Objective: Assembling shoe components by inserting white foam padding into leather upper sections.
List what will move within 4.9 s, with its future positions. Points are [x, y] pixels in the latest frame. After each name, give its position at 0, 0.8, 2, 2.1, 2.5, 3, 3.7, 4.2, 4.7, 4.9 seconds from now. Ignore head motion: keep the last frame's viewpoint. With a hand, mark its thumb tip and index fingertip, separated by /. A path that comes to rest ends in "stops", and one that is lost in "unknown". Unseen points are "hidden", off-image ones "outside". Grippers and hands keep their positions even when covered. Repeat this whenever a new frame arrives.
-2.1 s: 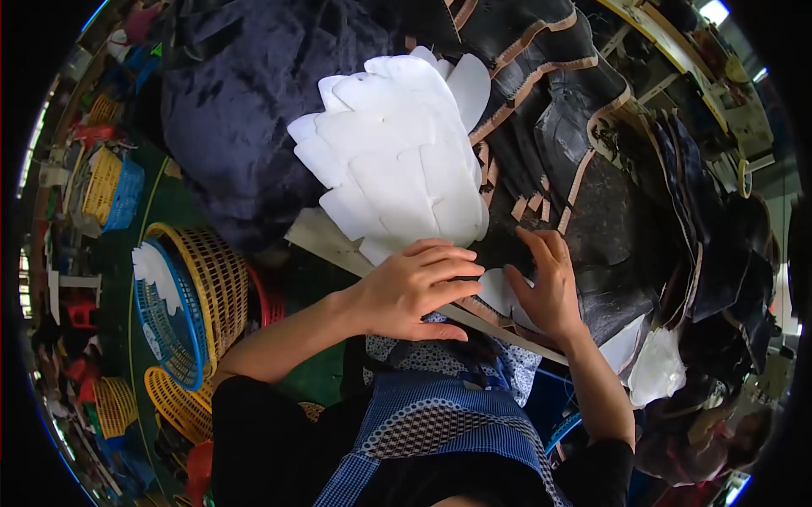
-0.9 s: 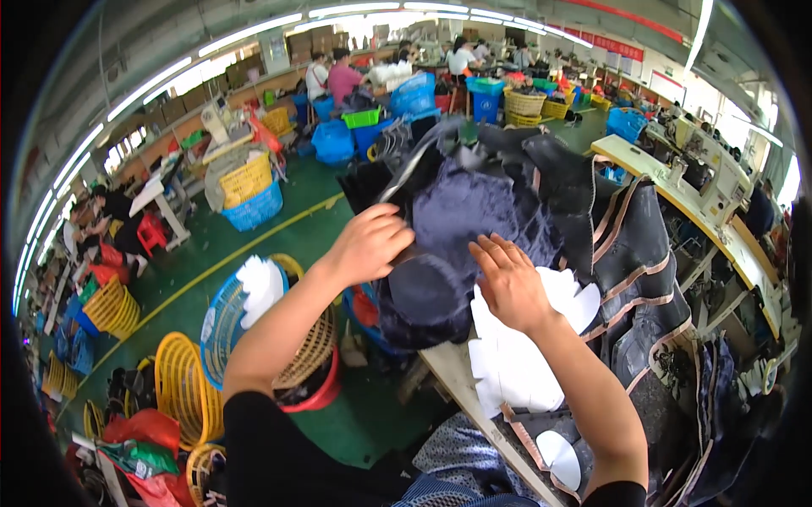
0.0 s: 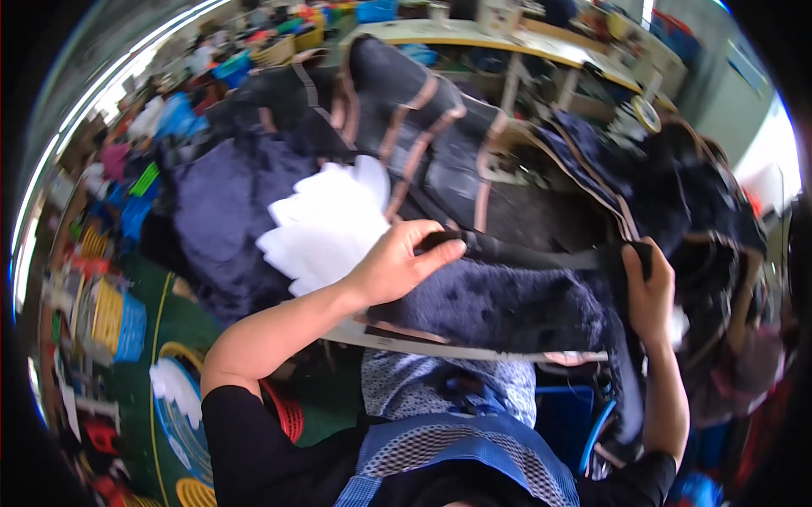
black leather shoe upper with tan trim: [507, 253] [507, 253] [463, 281] [462, 281] [445, 277] [455, 297] [482, 307] [482, 299] [510, 234] [503, 223]
navy plush lining piece: [507, 304] [529, 371] [481, 345] [480, 344] [476, 344] [472, 355] [491, 363] [484, 348] hidden hidden
left hand: [463, 256]/[452, 259] [504, 350]/[499, 339] [437, 294]/[419, 300] [437, 295]/[419, 300] [437, 298]/[420, 298] [454, 317]/[453, 301] [463, 318]/[459, 309] [462, 310]/[472, 313] [450, 218]/[479, 246] [497, 235]/[496, 235]
right hand: [625, 251]/[628, 255] [595, 354]/[608, 312] [502, 303]/[510, 301] [502, 303]/[509, 301] [464, 299]/[469, 284] [466, 317]/[467, 302] [515, 318]/[518, 306] [510, 289]/[516, 269] [532, 275]/[545, 264] [530, 281]/[557, 274]

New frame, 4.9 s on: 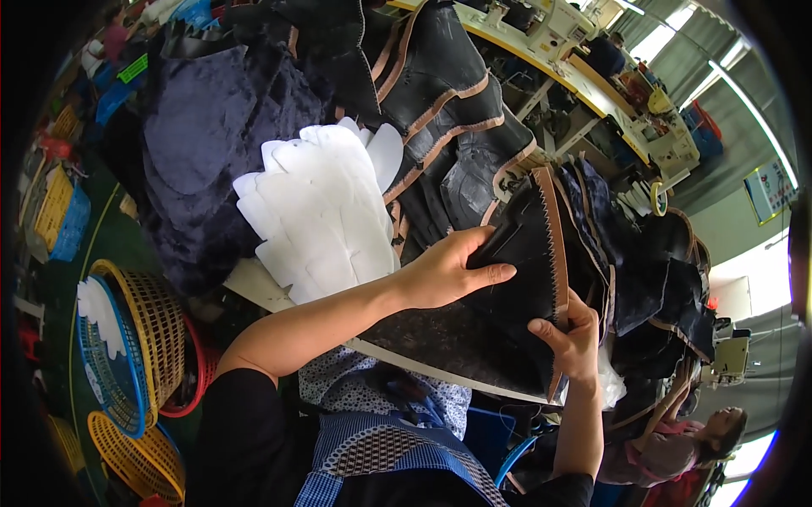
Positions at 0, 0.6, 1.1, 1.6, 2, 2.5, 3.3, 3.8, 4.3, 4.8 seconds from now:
black leather shoe upper with tan trim: [523, 260] [502, 284] [498, 299] [498, 302] [496, 299] [492, 304] [515, 295] [552, 317] [567, 333] [563, 345]
navy plush lining piece: hidden hidden [484, 328] [476, 335] [470, 334] [459, 355] [466, 352] [491, 350] [507, 350] [500, 357]
left hand: [519, 273]/[509, 268] [520, 243]/[520, 268] [469, 266]/[462, 269] [472, 309]/[467, 294] [467, 304]/[474, 288] [436, 327]/[473, 309] [495, 308]/[496, 286] [534, 324]/[531, 320] [541, 329]/[564, 323] [545, 341]/[552, 336]
right hand: [526, 324]/[548, 323] [509, 334]/[534, 313] [411, 330]/[425, 321] [544, 325]/[554, 313] [523, 307]/[534, 292] [508, 305]/[518, 302] [522, 298]/[534, 300] [561, 329]/[574, 335] [583, 335]/[582, 332] [574, 341]/[574, 333]

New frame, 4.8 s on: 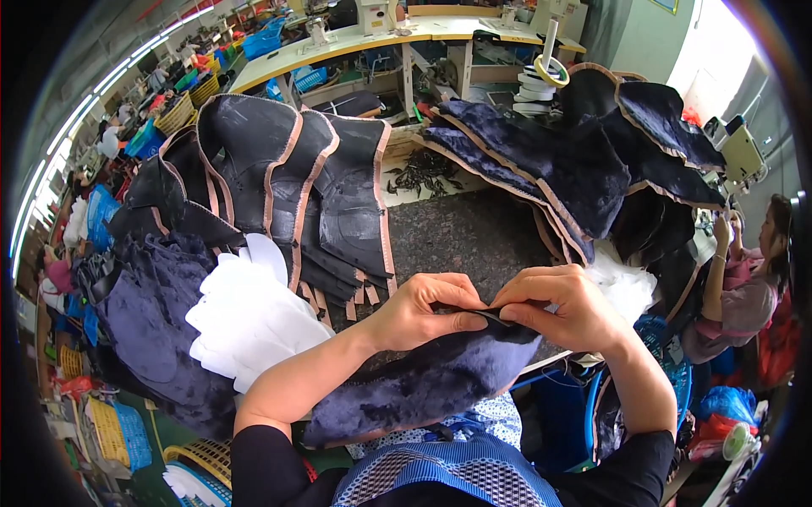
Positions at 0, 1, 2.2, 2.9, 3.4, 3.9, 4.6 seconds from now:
black leather shoe upper with tan trim: [501, 323] [468, 310] [418, 297] [435, 288] [410, 294] [406, 287] [418, 334]
navy plush lining piece: [431, 378] [437, 375] [421, 332] [415, 317] [422, 312] [416, 311] [413, 323]
left hand: [481, 330]/[489, 318] [480, 315]/[480, 299] [384, 376]/[420, 349] [447, 385]/[468, 340] [484, 383]/[504, 334] [510, 375]/[525, 317] [402, 279]/[385, 294]
right hand: [506, 316]/[503, 307] [488, 302]/[489, 291] [512, 280]/[514, 281] [505, 286]/[515, 276] [484, 263]/[486, 254] [474, 260]/[484, 246] [451, 259]/[458, 252]

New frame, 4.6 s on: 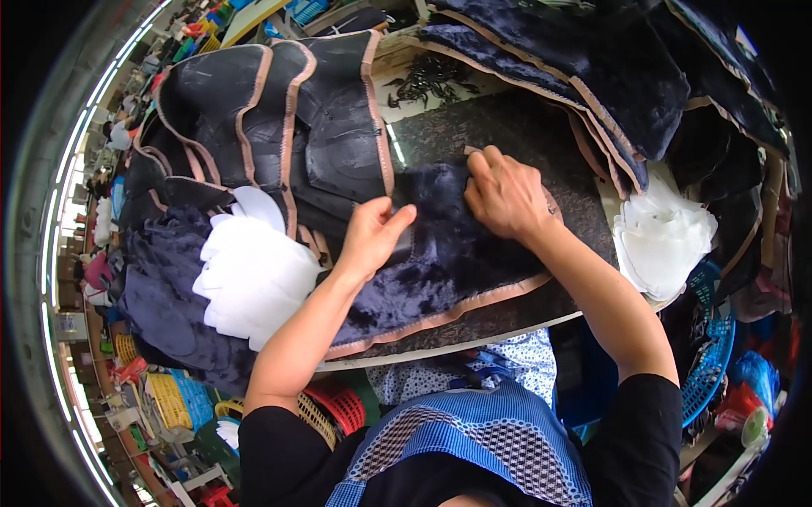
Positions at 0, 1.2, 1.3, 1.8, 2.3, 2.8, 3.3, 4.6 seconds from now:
black leather shoe upper with tan trim: [438, 273] [382, 227] [382, 225] [415, 236] [471, 230] [483, 207] [456, 189] hidden
navy plush lining piece: [431, 260] hidden hidden hidden hidden hidden hidden [617, 85]
black leather shoe upper with tan trim: [340, 133] [340, 133] [340, 133] [340, 133] [340, 133] [340, 133] [340, 133] [364, 132]
left hand: [415, 208]/[398, 227] [315, 204]/[346, 165] [321, 206]/[342, 164] [330, 206]/[318, 168] [393, 189]/[429, 154] [407, 229]/[452, 191] [424, 241]/[431, 214] [370, 62]/[352, 54]
right hand: [474, 181]/[482, 173] [486, 215]/[453, 160] [468, 210]/[449, 164] [448, 240]/[440, 217] [459, 238]/[447, 109] [537, 62]/[520, 81] [545, 97]/[518, 112] [510, 229]/[512, 232]

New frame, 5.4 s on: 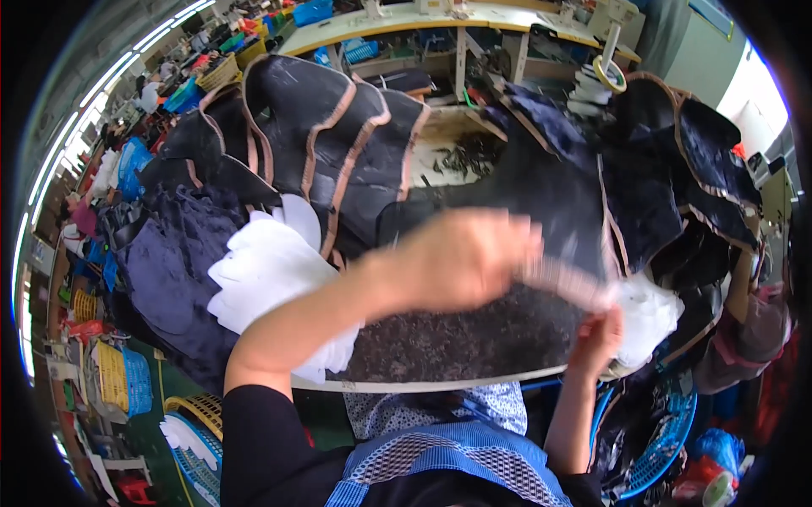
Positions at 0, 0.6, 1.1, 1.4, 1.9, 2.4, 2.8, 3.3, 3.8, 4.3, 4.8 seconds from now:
black leather shoe upper with tan trim: [520, 222] [468, 316] [476, 298] stops
white half-moon foam pad: hidden hidden hidden hidden hidden hidden [709, 302] [564, 334] [561, 332] [550, 351] [550, 351]
left hand: [495, 273]/[523, 243] [481, 305]/[488, 283] [506, 248]/[517, 222] [576, 340]/[588, 321] [571, 377]/[591, 338] [570, 378]/[589, 339] [617, 323]/[616, 300] [533, 342]/[515, 348] [525, 344]/[508, 345] [413, 352]/[418, 311] [357, 370]/[348, 352]
right hand: [610, 305]/[601, 304] [523, 264]/[526, 254] [537, 322]/[550, 296] [628, 352]/[633, 347] [607, 339]/[620, 335] [599, 335]/[616, 332] [735, 311]/[728, 301] [571, 330]/[572, 341] [562, 338]/[571, 338] [545, 343]/[545, 320] [447, 339]/[444, 340]

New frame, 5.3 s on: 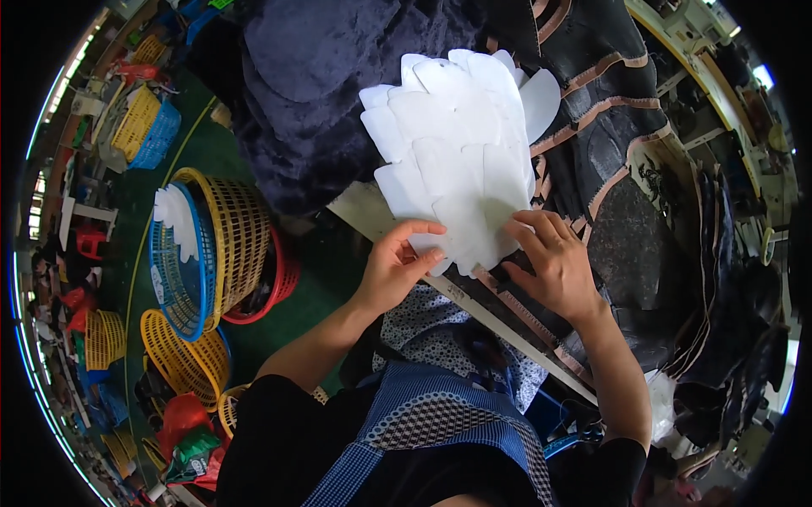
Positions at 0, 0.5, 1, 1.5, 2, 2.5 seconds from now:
white notched foam pad: [480, 231] [476, 229] [479, 225] [607, 140] [506, 387] [563, 322]
left hand: [444, 258]/[443, 233] [438, 256]/[440, 230] [433, 255]/[437, 230] [428, 252]/[422, 225] [504, 369]/[503, 362] [559, 298]/[533, 300]
right hand: [521, 262]/[516, 229] [522, 251]/[512, 235] [511, 261]/[509, 235] [659, 174]/[647, 170] [541, 405]/[542, 397] [593, 330]/[583, 350]

